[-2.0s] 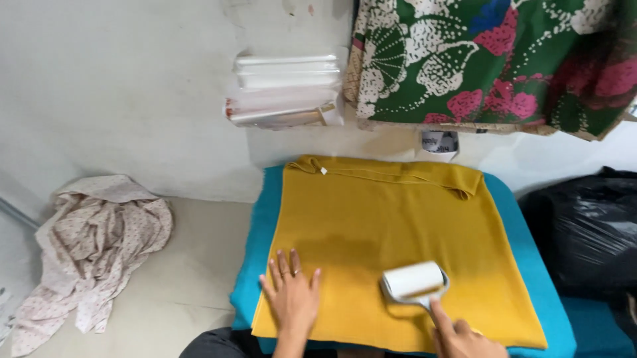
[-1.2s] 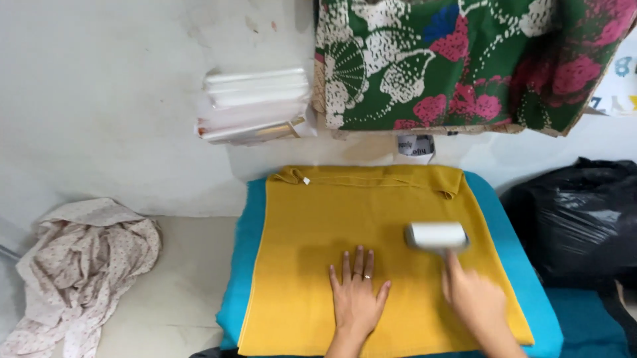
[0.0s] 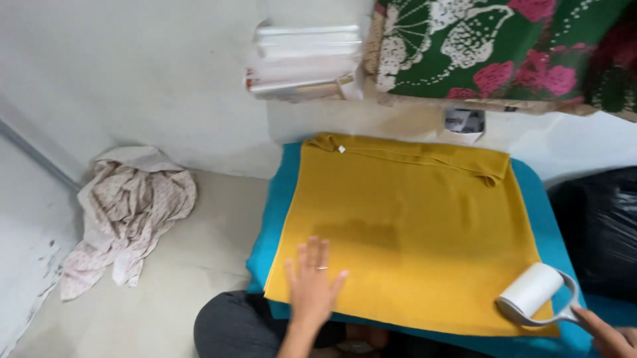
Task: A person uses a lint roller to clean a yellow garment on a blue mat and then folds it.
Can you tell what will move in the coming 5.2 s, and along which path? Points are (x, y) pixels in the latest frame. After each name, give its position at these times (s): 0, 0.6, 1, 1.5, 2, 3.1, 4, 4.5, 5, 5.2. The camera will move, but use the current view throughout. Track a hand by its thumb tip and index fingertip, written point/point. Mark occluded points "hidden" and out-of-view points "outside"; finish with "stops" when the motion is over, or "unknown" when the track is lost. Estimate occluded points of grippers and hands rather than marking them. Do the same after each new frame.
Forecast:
white lint roller with grey handle: hidden (333, 272) (501, 308) (315, 267) (354, 286) (421, 258) (464, 243) (488, 191) (514, 295) (518, 312)
left hand: (345, 274)/(323, 241) (300, 280)/(284, 255) (304, 283)/(287, 257) (279, 281)/(266, 262) (311, 257)/(312, 234) (360, 267)/(334, 240) (401, 270)/(380, 235) (408, 275)/(381, 236) (405, 276)/(380, 236) (388, 281)/(368, 243)

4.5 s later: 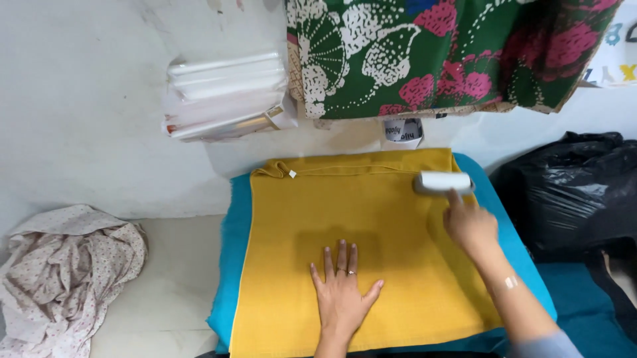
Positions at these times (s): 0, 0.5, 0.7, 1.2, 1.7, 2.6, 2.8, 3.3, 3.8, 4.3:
white lint roller with grey handle: (445, 184) (483, 281) (490, 296) (347, 254) (361, 207) (364, 189) (401, 251) (433, 173) (470, 273) (451, 198)
left hand: (381, 282)/(349, 247) (379, 284)/(348, 248) (363, 293)/(337, 257) (298, 308)/(274, 280) stops
right hand: (452, 212)/(456, 191) (507, 330)/(500, 295) (527, 339)/(514, 317) (396, 273)/(370, 250) (384, 236)/(376, 213) (378, 215)/(376, 199) (419, 290)/(417, 258) (442, 198)/(442, 181) (487, 318)/(486, 288) (467, 233)/(466, 210)

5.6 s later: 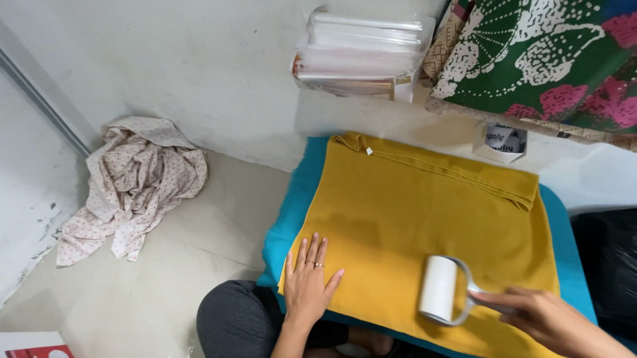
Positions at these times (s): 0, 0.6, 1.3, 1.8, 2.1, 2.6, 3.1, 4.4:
white lint roller with grey handle: (445, 290) (335, 199) (349, 167) (388, 244) (405, 169) (419, 250) (463, 204) (541, 233)
left hand: (341, 272)/(321, 239) (331, 272)/(307, 243) (333, 275)/(308, 245) (333, 277)/(308, 246) (330, 279)/(307, 248) (367, 252)/(350, 225) (375, 249)/(359, 221) (363, 259)/(347, 231)
right hand: (504, 318)/(470, 295) (363, 230)/(350, 204) (357, 194)/(358, 174) (403, 290)/(400, 252) (412, 196)/(414, 179) (432, 297)/(434, 258) (468, 241)/(474, 214) (535, 282)/(544, 257)

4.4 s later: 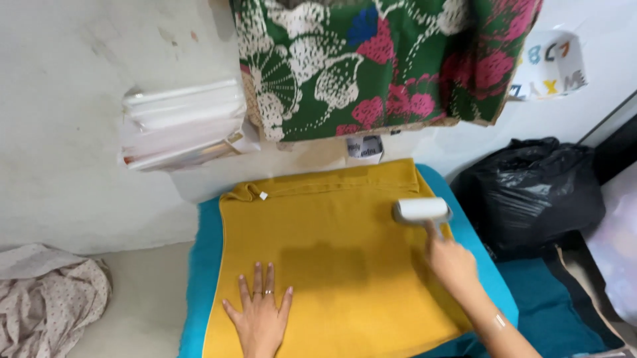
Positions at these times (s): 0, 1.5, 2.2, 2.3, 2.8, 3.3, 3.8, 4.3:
mustard yellow garment: (333, 266) (333, 266) (333, 266) (333, 266) (333, 266) (333, 266) (334, 240) (324, 248)
left hand: (288, 306)/(266, 283) (289, 285)/(269, 265) (289, 286)/(267, 266) (288, 285)/(268, 265) (289, 285)/(269, 264) (256, 219)/(233, 199) (258, 204)/(233, 195) (218, 207)/(218, 192)

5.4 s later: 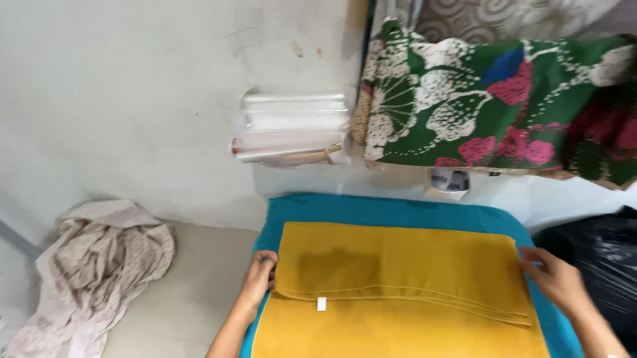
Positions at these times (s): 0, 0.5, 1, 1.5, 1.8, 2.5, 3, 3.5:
mustard yellow garment: (400, 303) (405, 299) (399, 301) (403, 307) (403, 316) (404, 289) (401, 278) (402, 290)
left hand: (271, 260)/(277, 259) (293, 223)/(290, 220) (288, 229)/(287, 218) (282, 230)/(282, 217) (276, 232)/(275, 219) (284, 208)/(283, 199) (327, 341)/(326, 316) (286, 341)/(293, 333)
right hand: (525, 264)/(525, 254) (510, 246)/(519, 244) (504, 249)/(511, 237) (525, 243)/(522, 234) (545, 248)/(541, 239) (534, 223)/(537, 219) (514, 346)/(506, 335) outside

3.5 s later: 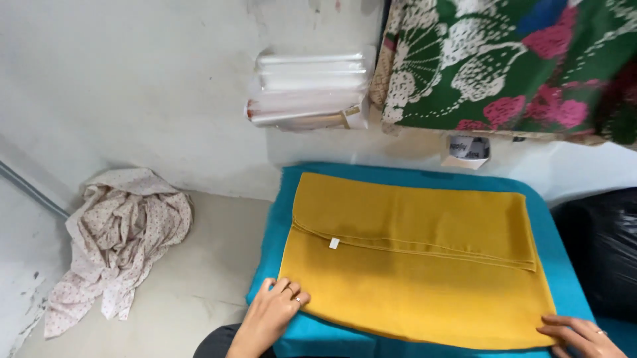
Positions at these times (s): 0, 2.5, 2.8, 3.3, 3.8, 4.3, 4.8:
white lint roller with grey handle: hidden (383, 206) (327, 185) (334, 181) (345, 190) (390, 187) (408, 216)
left hand: (299, 305)/(305, 297) (314, 234)/(314, 221) (318, 238)/(307, 218) (312, 236)/(305, 216) (311, 234)/(310, 219) (330, 209)/(333, 206) (370, 211)/(356, 187)
right hand: (553, 345)/(543, 330) (416, 234)/(413, 207) (343, 209)/(341, 189) (343, 207)/(344, 190) (356, 209)/(355, 200) (405, 210)/(409, 193) (422, 246)/(425, 220)

